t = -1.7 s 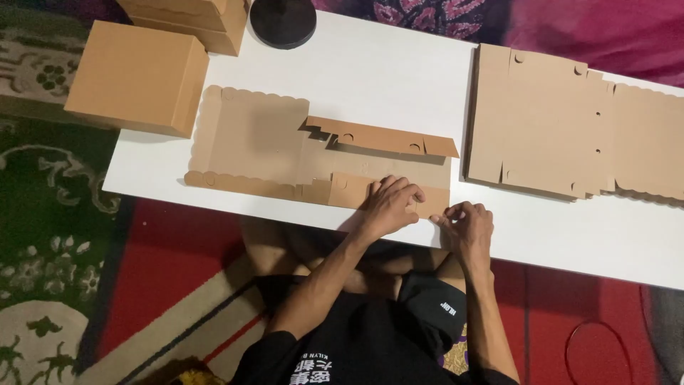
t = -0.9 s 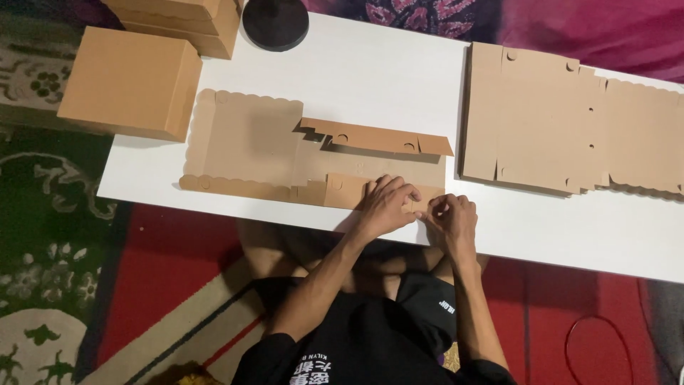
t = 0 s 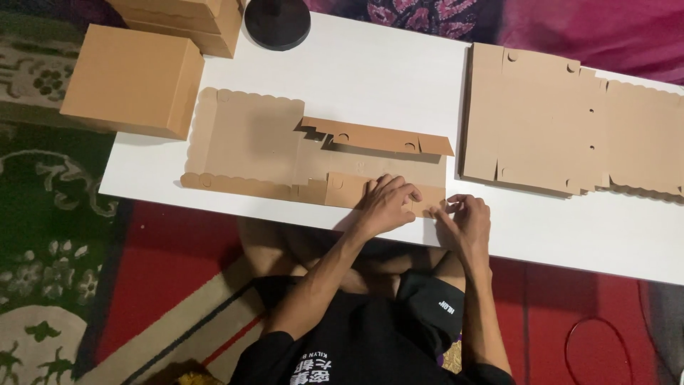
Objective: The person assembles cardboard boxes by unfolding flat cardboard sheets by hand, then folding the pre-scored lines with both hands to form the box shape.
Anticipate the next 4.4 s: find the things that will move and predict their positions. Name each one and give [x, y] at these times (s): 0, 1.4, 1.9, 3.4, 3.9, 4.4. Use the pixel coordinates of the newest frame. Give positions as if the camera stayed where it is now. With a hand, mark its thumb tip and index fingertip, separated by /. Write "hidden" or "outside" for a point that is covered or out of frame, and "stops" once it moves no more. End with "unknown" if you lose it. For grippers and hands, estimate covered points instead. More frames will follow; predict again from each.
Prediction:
left hand: [409, 216]/[415, 201] [409, 215]/[416, 201] [410, 213]/[415, 200] [412, 213]/[420, 196] [446, 212]/[428, 187] [431, 212]/[424, 185]
right hand: [431, 211]/[450, 205] [415, 213]/[441, 201] [442, 212]/[463, 209] [431, 192]/[458, 195] stops

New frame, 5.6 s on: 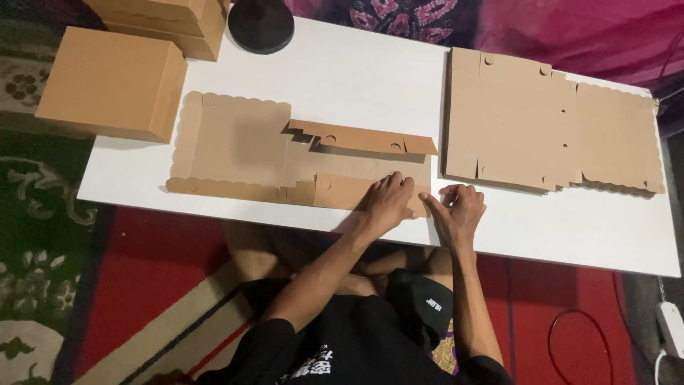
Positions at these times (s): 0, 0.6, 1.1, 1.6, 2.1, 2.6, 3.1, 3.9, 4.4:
left hand: [413, 213]/[407, 195] [428, 214]/[414, 191] [438, 211]/[414, 192] [424, 214]/[414, 194] [423, 218]/[412, 202] [428, 219]/[416, 194] [397, 217]/[409, 206] [400, 219]/[412, 204] [428, 214]/[417, 196]

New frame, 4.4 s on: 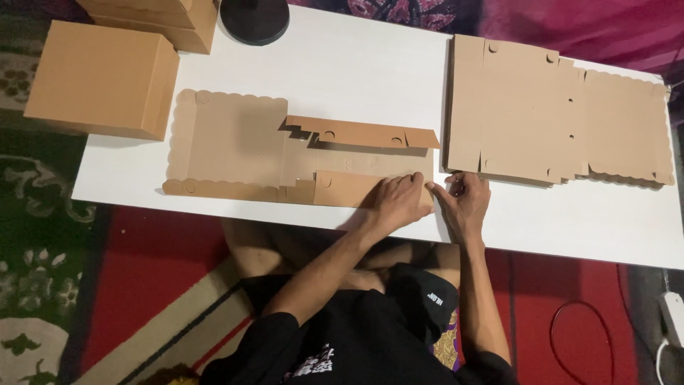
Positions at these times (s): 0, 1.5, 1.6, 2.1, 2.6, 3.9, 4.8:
left hand: [428, 206]/[417, 187] [429, 201]/[418, 193] [435, 205]/[422, 191] [436, 208]/[423, 187] [410, 210]/[414, 211] [402, 211]/[411, 202] [404, 209]/[405, 193]
right hand: [429, 180]/[449, 184] [429, 181]/[450, 186] [430, 181]/[449, 186] [430, 180]/[449, 186] [431, 182]/[450, 186] [432, 182]/[452, 188] [408, 206]/[439, 190]

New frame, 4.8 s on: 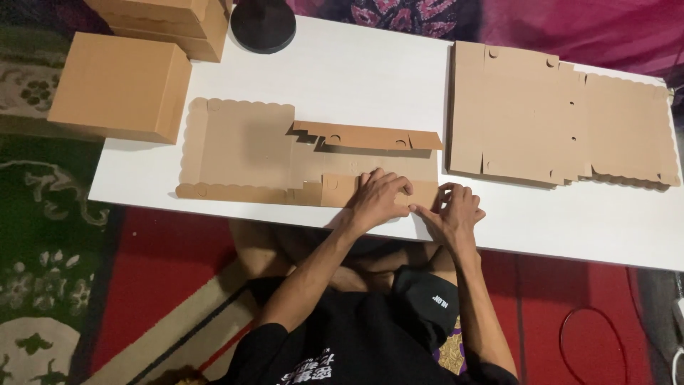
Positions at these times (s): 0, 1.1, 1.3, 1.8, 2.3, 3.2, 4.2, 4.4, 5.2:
right hand: [411, 207]/[441, 191] [411, 210]/[432, 204] [419, 211]/[442, 206] [432, 205]/[447, 204] [429, 210]/[448, 206] [432, 210]/[450, 205] [442, 210]/[454, 210] [446, 204]/[454, 209] [443, 211]/[457, 212]

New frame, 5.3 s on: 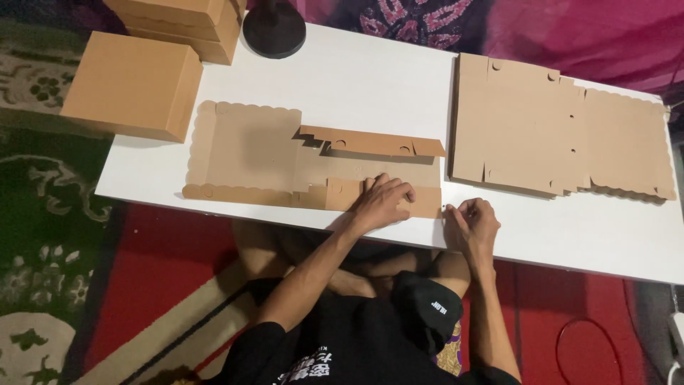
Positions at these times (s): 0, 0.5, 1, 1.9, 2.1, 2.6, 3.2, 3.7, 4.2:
left hand: [406, 214]/[408, 201] [414, 215]/[408, 200] [408, 215]/[407, 202] [409, 211]/[405, 199] [417, 207]/[405, 199] [441, 205]/[429, 201] [430, 214]/[418, 200] [406, 209]/[411, 205] [446, 211]/[425, 194]
right hand: [448, 208]/[461, 214] [420, 213]/[440, 211] [425, 212]/[444, 213] [443, 192]/[456, 205] [430, 193]/[449, 201] [434, 195]/[451, 202] stops

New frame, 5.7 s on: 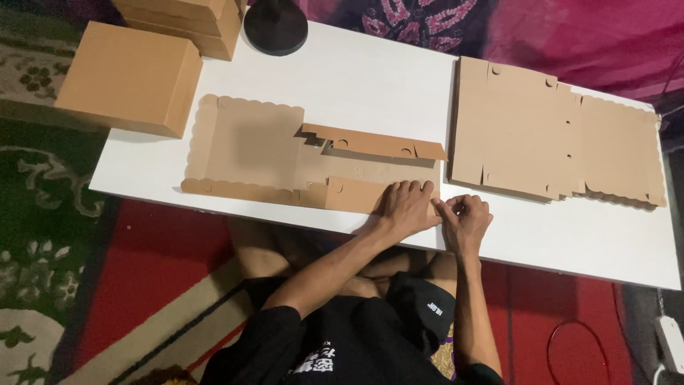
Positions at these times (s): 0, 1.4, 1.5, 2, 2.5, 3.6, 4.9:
left hand: [441, 210]/[425, 195] [439, 218]/[424, 203] [431, 218]/[423, 206] [414, 221]/[420, 215] [442, 221]/[426, 205] [416, 211]/[420, 206] [406, 216]/[416, 189]
right hand: [434, 198]/[450, 208] [437, 199]/[450, 209] [438, 199]/[451, 209] [437, 201]/[452, 210] [436, 201]/[451, 210] [444, 195]/[453, 208] [440, 191]/[439, 182]

